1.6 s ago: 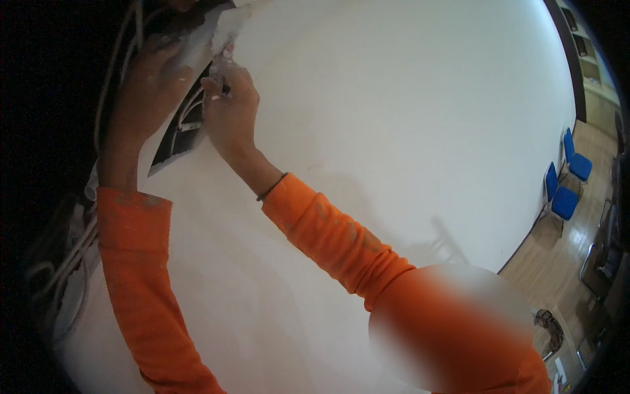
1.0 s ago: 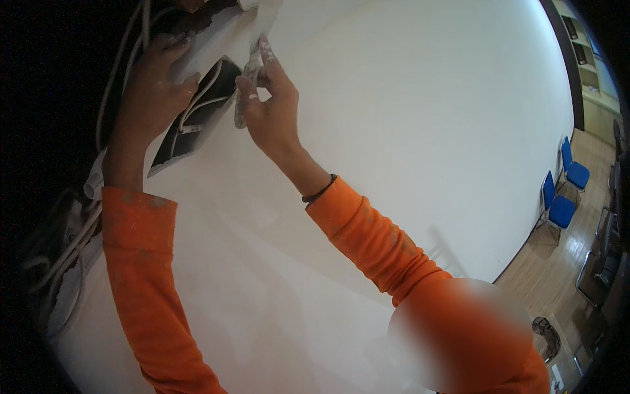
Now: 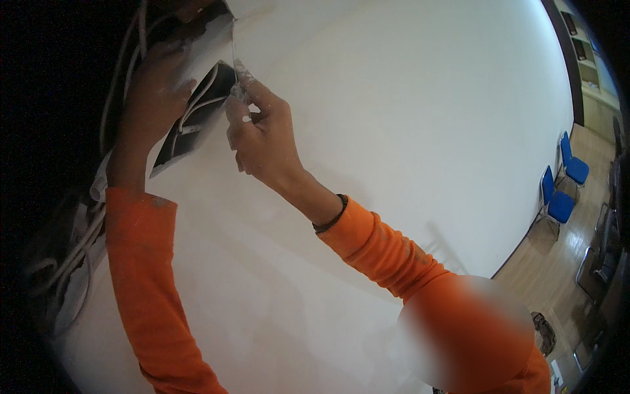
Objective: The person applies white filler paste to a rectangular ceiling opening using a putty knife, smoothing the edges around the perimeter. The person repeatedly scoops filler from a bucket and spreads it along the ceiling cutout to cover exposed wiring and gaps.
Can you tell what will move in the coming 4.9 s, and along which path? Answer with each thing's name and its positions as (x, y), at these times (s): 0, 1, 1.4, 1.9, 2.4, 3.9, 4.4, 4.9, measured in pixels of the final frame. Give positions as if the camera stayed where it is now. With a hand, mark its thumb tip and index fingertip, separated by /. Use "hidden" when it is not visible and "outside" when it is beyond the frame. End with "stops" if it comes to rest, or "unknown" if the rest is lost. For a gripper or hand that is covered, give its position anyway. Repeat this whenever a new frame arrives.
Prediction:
putty knife: (237, 85) (262, 73) (239, 60) (244, 94) (247, 65) (229, 54) (248, 88) (251, 72)
right hand: (234, 100)/(232, 85) (255, 95)/(276, 53) (234, 78)/(256, 33) (239, 114)/(257, 66) (243, 70)/(260, 46) (214, 77)/(225, 51) (241, 102)/(257, 67) (247, 78)/(266, 49)

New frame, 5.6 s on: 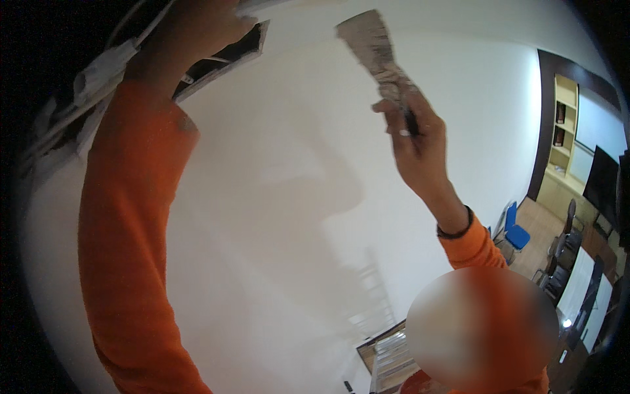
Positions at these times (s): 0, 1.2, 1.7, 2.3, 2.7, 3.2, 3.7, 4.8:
putty knife: (388, 75) (370, 37) (349, 41) (357, 38) (370, 23) (383, 17) (384, 54) (413, 36)
left hand: (250, 18)/outside (262, 27)/(257, 3) (269, 17)/outside (271, 21)/outside (263, 5)/outside outside (261, 14)/outside (260, 16)/outside
right hand: (389, 110)/(388, 84) (373, 80)/(372, 43) (357, 73)/(345, 40) (352, 67)/(353, 36) (365, 47)/(365, 15) (375, 41)/(380, 8) (392, 80)/(384, 49) (417, 58)/(413, 38)

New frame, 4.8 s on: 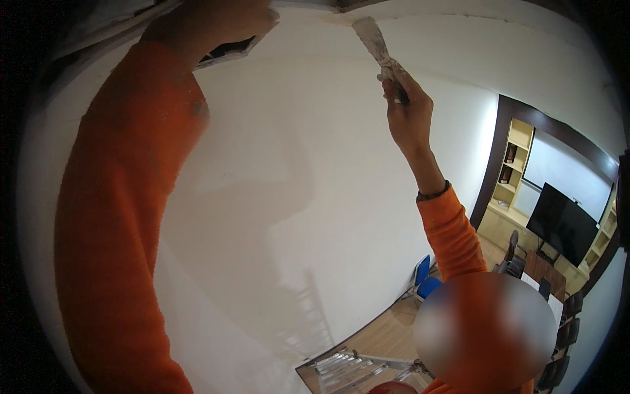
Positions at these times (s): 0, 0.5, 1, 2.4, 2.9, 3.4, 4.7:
putty knife: (386, 63) (382, 66) (342, 63) (396, 50) (402, 23) (396, 23) (383, 39)
right hand: (385, 81)/(386, 65) (383, 84)/(383, 68) (345, 88)/(342, 64) (408, 81)/(398, 51) (438, 52)/(404, 21) (419, 43)/(396, 20) (407, 70)/(383, 32)

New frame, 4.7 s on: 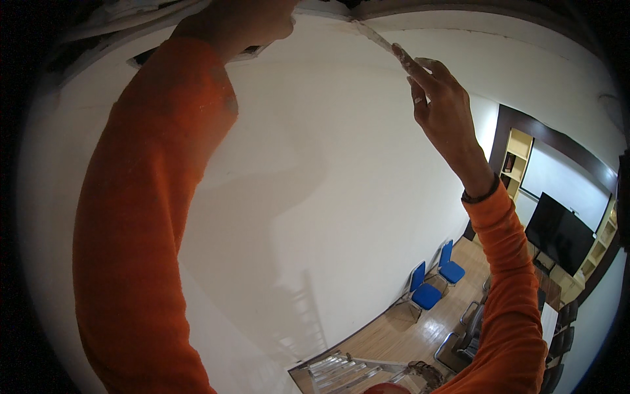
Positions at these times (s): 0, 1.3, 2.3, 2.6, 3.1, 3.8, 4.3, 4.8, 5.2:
putty knife: (397, 53) (408, 230) (421, 296) (422, 297) (424, 298) (429, 301) (431, 224) (443, 59) (455, 34)
left hand: (285, 16)/outside (288, 27)/(287, 3) (301, 80)/(303, 48) (296, 81)/(299, 53) (283, 73)/(293, 45) (306, 65)/(312, 36) (303, 19)/outside outside outside
right hand: (417, 84)/(398, 48) (415, 247)/(407, 215) (425, 306)/(424, 288) (426, 307)/(425, 289) (428, 306)/(427, 289) (433, 312)/(431, 297) (443, 223)/(426, 221) (449, 75)/(442, 63) (460, 46)/(454, 38)

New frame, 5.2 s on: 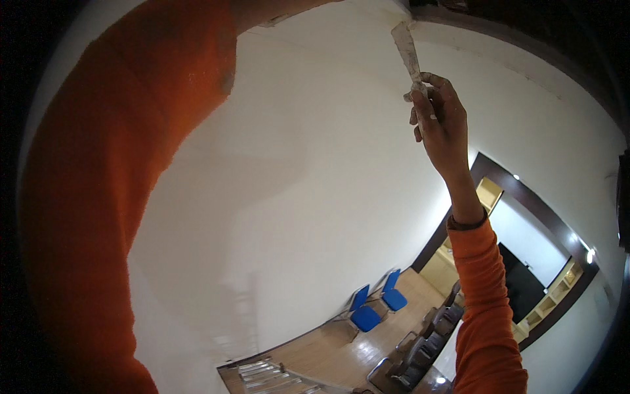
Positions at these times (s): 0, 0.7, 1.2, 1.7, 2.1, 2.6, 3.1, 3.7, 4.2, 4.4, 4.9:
putty knife: (415, 79) (424, 76) (429, 80) (434, 86) (400, 116) (396, 185) (396, 103) (404, 64) (409, 57) (425, 80) (345, 103)
left hand: outside outside outside outside (313, 1)/outside (277, 24)/outside (284, 9)/outside (292, 10)/outside (294, 13)/outside (296, 18)/outside (290, 6)/outside
right hand: (415, 92)/(415, 82) (421, 87)/(423, 75) (428, 91)/(427, 77) (435, 96)/(434, 83) (401, 131)/(402, 118) (401, 199)/(405, 182) (403, 120)/(406, 101) (408, 76)/(417, 67) (416, 72)/(428, 69) (423, 92)/(435, 87) (355, 108)/(345, 99)

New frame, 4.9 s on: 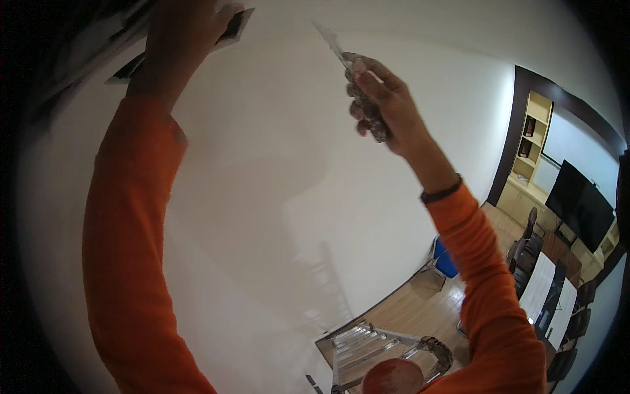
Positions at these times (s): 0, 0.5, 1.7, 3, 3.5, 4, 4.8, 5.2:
putty knife: (348, 67) (304, 53) (297, 60) (341, 165) (422, 273) (412, 313) (404, 325) (410, 333)
left hand: (237, 5)/outside (233, 9)/outside (225, 22)/outside (214, 28)/outside (209, 28)/outside (199, 22)/outside (187, 29)/outside (182, 37)/(160, 3)
right hand: (360, 69)/(347, 63) (318, 45)/(303, 41) (306, 51)/(296, 43) (351, 158)/(330, 140) (430, 280)/(421, 266) (408, 325)/(408, 317) (405, 333)/(400, 326) (415, 337)/(406, 337)

